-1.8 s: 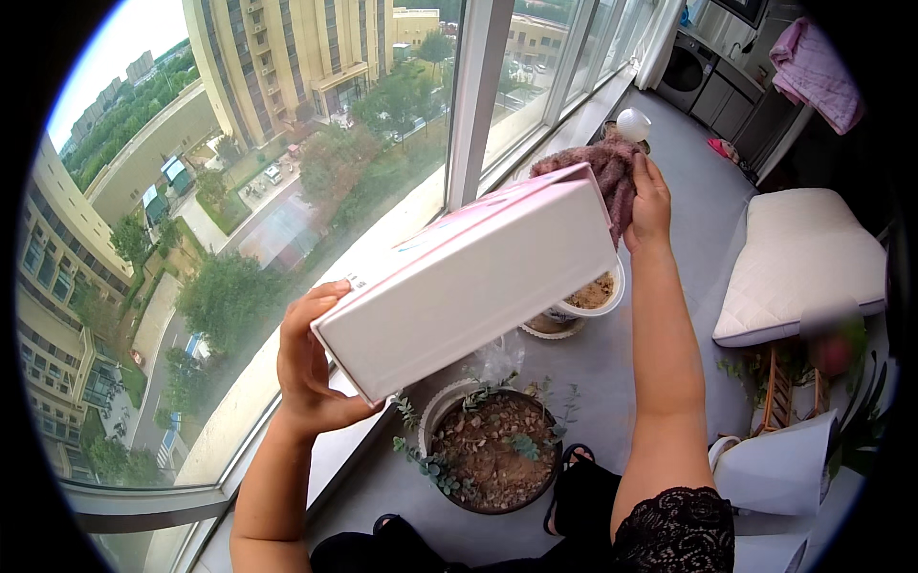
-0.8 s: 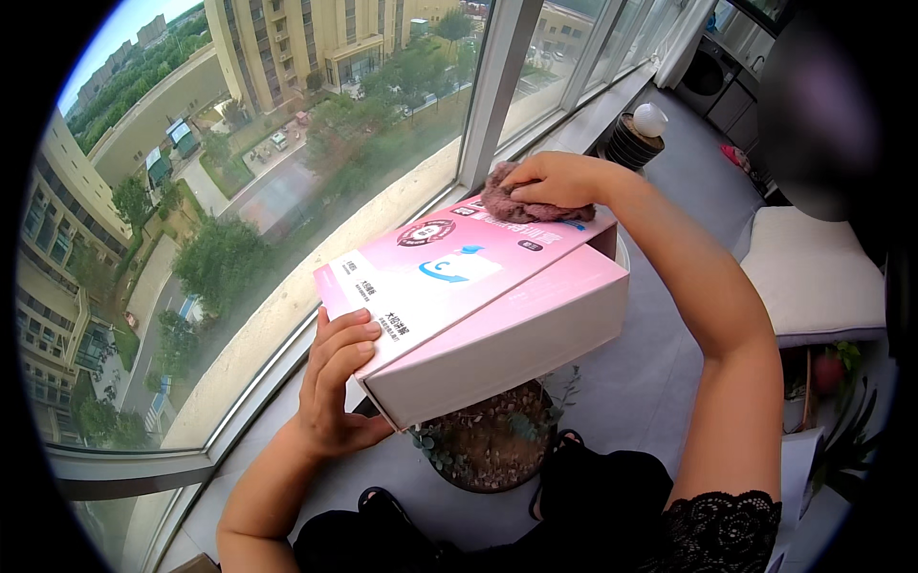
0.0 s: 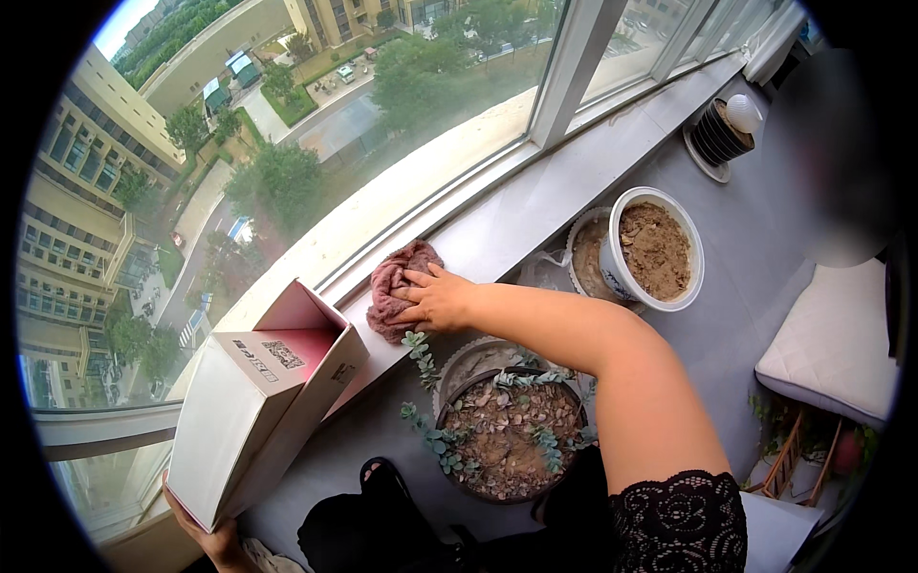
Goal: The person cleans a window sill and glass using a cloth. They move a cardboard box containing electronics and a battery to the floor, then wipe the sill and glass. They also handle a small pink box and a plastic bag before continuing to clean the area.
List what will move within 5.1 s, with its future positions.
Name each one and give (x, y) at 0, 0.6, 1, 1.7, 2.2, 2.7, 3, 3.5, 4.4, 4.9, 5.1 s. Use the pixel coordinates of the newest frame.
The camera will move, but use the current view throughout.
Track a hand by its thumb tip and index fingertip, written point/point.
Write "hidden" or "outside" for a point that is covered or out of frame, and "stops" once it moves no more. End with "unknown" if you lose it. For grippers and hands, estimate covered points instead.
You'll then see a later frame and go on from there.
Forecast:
pink and white cardboard file box: (262, 408) (263, 388) (254, 384) stops
dusty pink cloth: (402, 286) (428, 286) (360, 287) (547, 181) (576, 151) (508, 233) (523, 178) (526, 210) (532, 190) stops
clear plastic bag: (542, 272) (542, 272) (542, 272) (542, 272) (542, 272) (542, 272) (542, 272) (542, 272) (557, 275) (468, 266) (439, 254)
left hand: (218, 507)/(170, 463) (214, 494)/(188, 454) (303, 482)/(301, 477) (366, 372)/(369, 359) (383, 373)/(384, 336) (377, 370)/(384, 331) (384, 364)/(391, 326) (385, 358)/(391, 327) (399, 320)/(399, 301) (465, 243)/(461, 229) (416, 239)/(432, 240)
right hand: (423, 328)/(401, 317) (453, 335)/(436, 327) (380, 293)/(361, 292) (550, 176)/(560, 167) (555, 178)/(555, 164) (507, 269)/(477, 249) (528, 195)/(516, 171) (532, 251)/(522, 223) (575, 284)/(553, 274) (477, 240)/(479, 220) (490, 257)/(486, 225)

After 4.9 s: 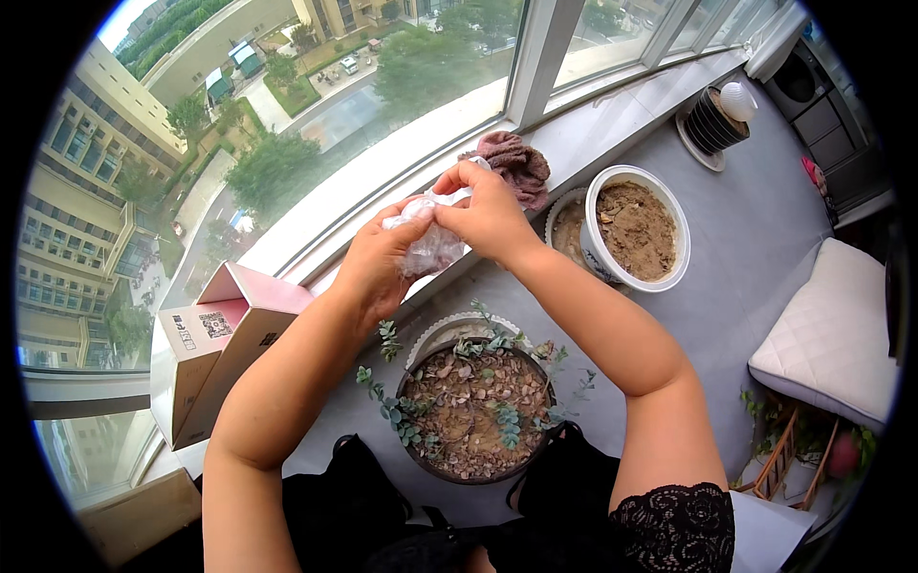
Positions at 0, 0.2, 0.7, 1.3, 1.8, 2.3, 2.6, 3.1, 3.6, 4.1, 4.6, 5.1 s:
dusty pink cloth: (514, 166) (514, 166) (514, 166) (514, 166) (514, 166) (514, 166) (514, 166) (514, 166) (514, 166) (514, 166) (428, 253) (563, 133)
clear plastic bag: (430, 233) (406, 224) (437, 227) (382, 225) (362, 266) (385, 243) (405, 230) (486, 228) (454, 244) (393, 238) (367, 259) (340, 287)
left hand: (422, 207)/(424, 197) (382, 208)/(400, 210) (396, 203)/(435, 212) (381, 198)/(389, 194) (363, 247)/(366, 247) (362, 217)/(382, 225) (382, 203)/(401, 206) (467, 234)/(479, 202) (437, 231)/(447, 206) (389, 237)/(395, 204) (358, 251)/(369, 250) (316, 242)/(329, 286)
right hand: (437, 206)/(441, 187) (447, 221)/(444, 190) (448, 207)/(459, 188) (464, 233)/(439, 186) (465, 306)/(448, 308) (516, 265)/(516, 261) (510, 234)/(502, 232) (495, 229)/(489, 212) (459, 262)/(457, 201) (475, 233)/(456, 208) (436, 276)/(420, 249) (550, 137)/(563, 124)

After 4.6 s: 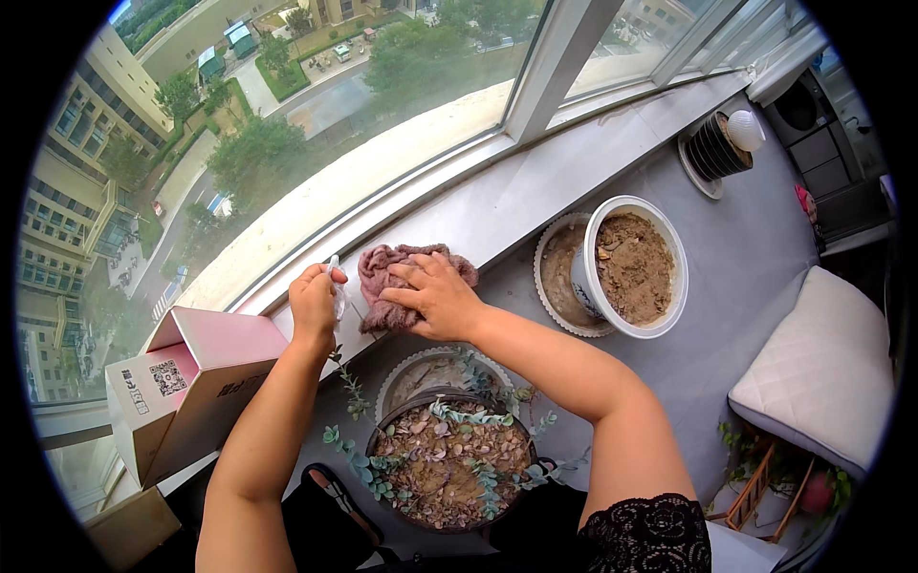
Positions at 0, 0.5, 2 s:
dusty pink cloth: (404, 282) (564, 150) (575, 473)
clear plastic bag: (336, 291) (303, 335) hidden
dark pot with eucalyptus plant: (452, 461) (452, 461) (476, 427)
left hand: (326, 280)/(339, 280) (274, 280)/(290, 333) (413, 429)/(411, 433)
right hand: (413, 308)/(396, 278) (549, 153)/(564, 140) (544, 468)/(545, 446)

